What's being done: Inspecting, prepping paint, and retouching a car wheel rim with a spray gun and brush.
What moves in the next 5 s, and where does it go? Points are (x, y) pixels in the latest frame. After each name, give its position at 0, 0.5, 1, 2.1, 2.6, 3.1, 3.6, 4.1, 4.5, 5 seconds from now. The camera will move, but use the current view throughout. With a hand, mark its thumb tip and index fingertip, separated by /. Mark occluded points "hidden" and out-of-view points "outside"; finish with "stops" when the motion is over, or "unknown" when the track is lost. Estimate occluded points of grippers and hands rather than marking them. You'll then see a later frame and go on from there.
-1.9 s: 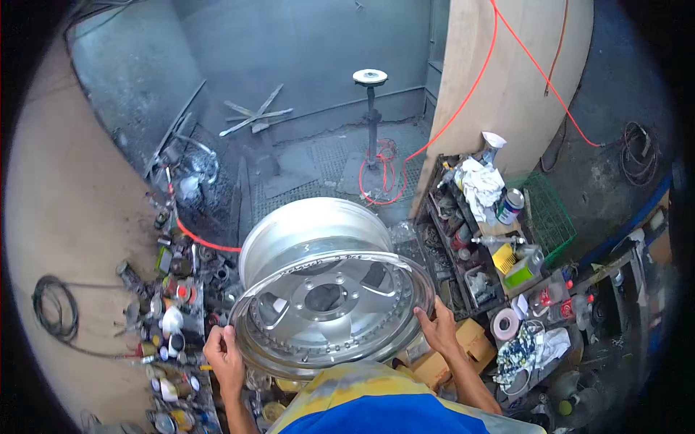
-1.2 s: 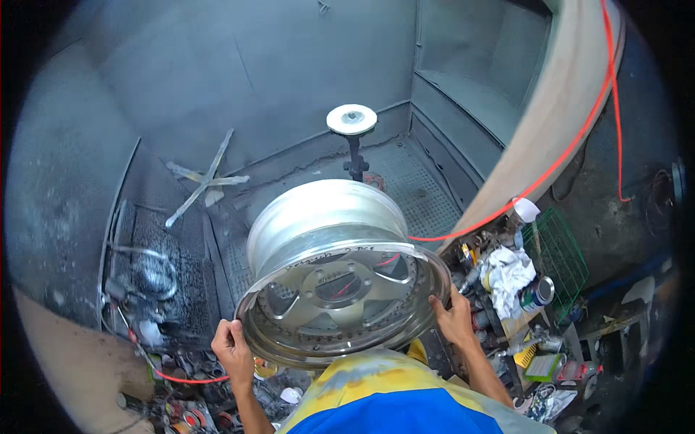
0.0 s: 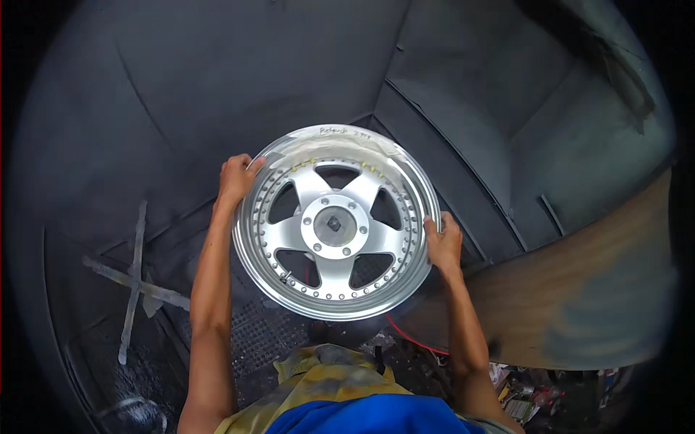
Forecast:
silver five-spoke wheel rim: (335, 224) (337, 223) (349, 230) (352, 214) stops
red air hose: (410, 339) (410, 339) (410, 339) (410, 339) (410, 339) outside outside outside outside (293, 414)
left hand: (263, 159)/(250, 169) (256, 160)/(250, 173) (257, 188)/(248, 186) (325, 381)/(325, 383) outside outside outside outside outside outside
right hand: (429, 217)/(432, 223) (448, 216)/(435, 219) (383, 377)/(384, 376) (399, 383)/(397, 383) (386, 366)/(385, 368) outside outside outside outside outside

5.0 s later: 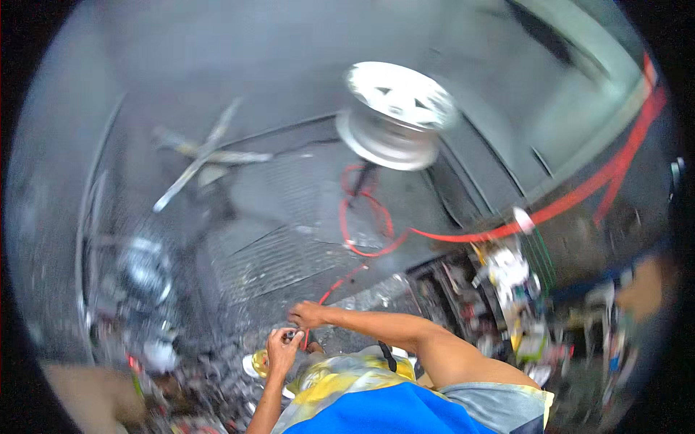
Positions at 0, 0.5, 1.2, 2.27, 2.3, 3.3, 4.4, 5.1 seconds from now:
red air hose: (329, 291) (506, 323) (553, 336) (545, 332) (545, 329) (371, 359) (395, 398) outside
spray gun with metal cup: hidden (542, 327) (527, 329) (571, 291) (574, 285) (308, 287) outside outside
left hand: (301, 335)/(293, 332) (460, 346)/(445, 344) (501, 339)/(500, 325) (525, 307)/(519, 313) (528, 301)/(520, 310) (287, 277)/(318, 266) outside outside
right hand: (290, 323)/(291, 319) (444, 352)/(442, 348) (492, 374)/(489, 375) (488, 354)/(488, 351) (486, 351)/(488, 349) (379, 329)/(369, 334) (356, 391)/(359, 392) outside

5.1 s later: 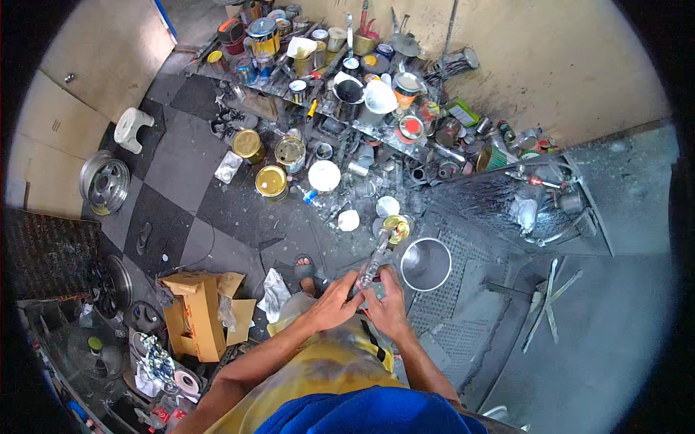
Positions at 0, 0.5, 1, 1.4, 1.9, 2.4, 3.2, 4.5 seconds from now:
red air hose: (364, 344) (322, 305) (354, 284) (361, 274) (335, 283) (346, 270) (330, 268) (292, 244)
spray gun with metal cup: (395, 256) (323, 234) (257, 223) (301, 224) (327, 200) (348, 219) (349, 234) (372, 225)
green and white can with gold top: (396, 228) (396, 228) (396, 228) (396, 228) (396, 228) (396, 228) (385, 229) (417, 221)
left hand: (360, 295)/(361, 277) (313, 244)/(318, 240) (263, 234)/(274, 241) (304, 238)/(307, 238) (316, 212)/(317, 218) (339, 220)/(329, 218) (342, 232)/(330, 237) (370, 223)/(356, 220)
right hand: (366, 286)/(370, 271) (315, 269)/(316, 248) (381, 280)/(383, 277) (392, 299)/(400, 298) (395, 344)/(403, 348) (386, 257)/(396, 240) (390, 247)/(385, 222) (401, 240)/(404, 215)

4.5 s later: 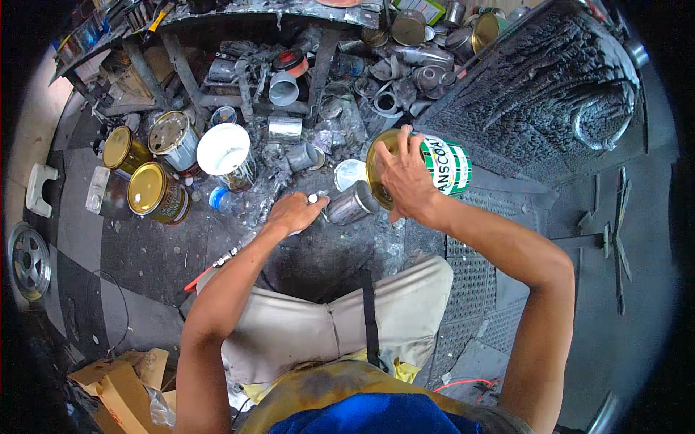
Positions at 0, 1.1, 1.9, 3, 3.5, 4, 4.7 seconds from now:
red air hose: (193, 285) (270, 294) (223, 333) (225, 316) (226, 320) (218, 313) (224, 316)
spray gun with metal cup: (336, 206) (330, 179) (170, 269) (156, 288) (157, 279) (167, 258) (175, 238)
green and white can with gold top: (419, 169) (402, 151) (362, 208) (356, 207) stops
round paint-stained lid: (351, 175) (351, 175) (351, 175) (351, 175) (340, 177) (285, 114) (213, 144)
left hand: (328, 201)/(303, 208) (316, 180)/(304, 188) (154, 277)/(174, 287) (147, 298)/(163, 300) (148, 290)/(165, 294) (153, 268)/(171, 276) (161, 254)/(176, 264)
right hand: (401, 214)/(391, 160) (402, 183)/(391, 128) (353, 211)/(363, 179) (374, 190)/(375, 189) (356, 171)/(356, 169) (332, 134)/(329, 129) (237, 160)/(230, 156)

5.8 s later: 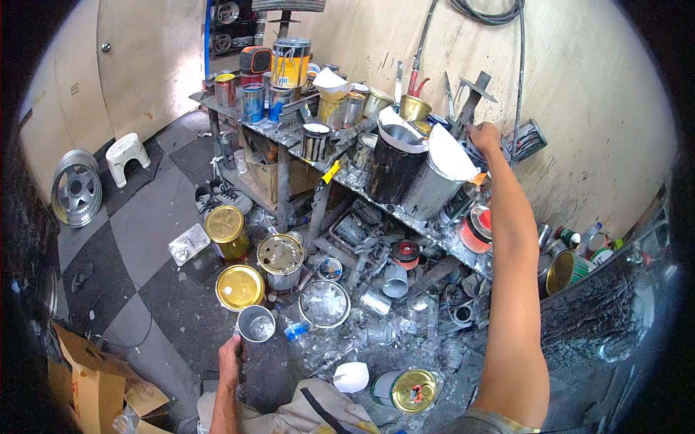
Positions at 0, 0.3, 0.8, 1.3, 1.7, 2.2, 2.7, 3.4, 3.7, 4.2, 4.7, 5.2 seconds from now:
spray gun with metal cup: (251, 328) (253, 324) (253, 327) (256, 327) (255, 326) (260, 319) (265, 314) (192, 307) (193, 317) (184, 343) (187, 355) (194, 351)
flat metal stirring stick: hidden (487, 118) (507, 111) (506, 114) (496, 106) (460, 91) stops
left hand: (233, 334)/(242, 349) (236, 333)/(245, 347) (237, 334)/(245, 348) (237, 336)/(245, 350) (235, 335)/(244, 349) (241, 329)/(248, 344) (248, 327)/(256, 343) (177, 313)/(192, 323) (177, 324)/(191, 328) (168, 350)/(187, 355) (170, 358)/(189, 365) (171, 355)/(189, 360)
right hand: (464, 131)/(476, 136) (483, 124)/(488, 129) (510, 102)/(519, 107) (516, 105)/(528, 106) (498, 102)/(510, 100) (504, 112)/(514, 116) (448, 83)/(454, 83) (409, 85)/(417, 87) (418, 89)/(428, 90) (439, 107)/(442, 107) (443, 108)/(447, 108) (446, 106)/(449, 110)

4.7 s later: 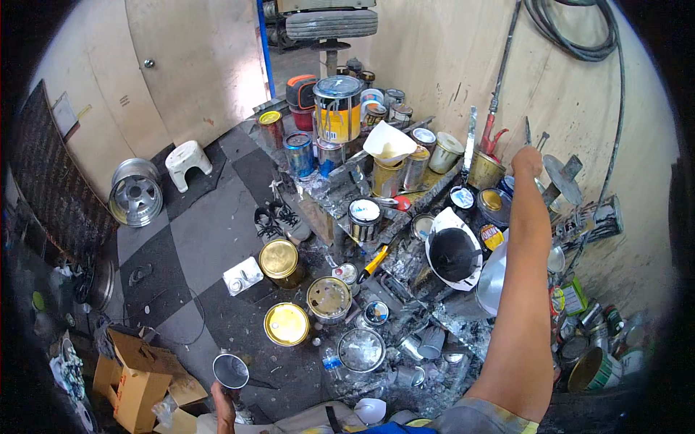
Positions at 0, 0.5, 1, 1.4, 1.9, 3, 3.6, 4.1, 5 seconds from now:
red air hose: hidden hidden hidden hidden (277, 408) (274, 406) (274, 413) (272, 433) outside
spray gun with metal cup: (230, 378) (237, 377) (235, 375) (241, 378) (250, 378) (253, 369) (279, 360) (311, 390) (334, 420)
dark pointed stirring blade: (528, 139) (527, 142) (514, 108) (514, 103) (528, 123) (536, 139) hidden hidden outside
left hand: (215, 378)/(231, 385) (216, 378)/(232, 382) (219, 375)/(234, 381) (220, 377)/(234, 377) (227, 376)/(237, 373) (233, 365)/(248, 367) (255, 360)/(261, 375) (287, 392)/(286, 401) (309, 415)/(300, 421)
right hand: (520, 157)/(525, 155) (525, 152)/(527, 155) (516, 121)/(519, 121) (511, 115)/(514, 114) (520, 118)/(522, 112) (528, 138)/(530, 133) (522, 129)/(524, 118) unknown

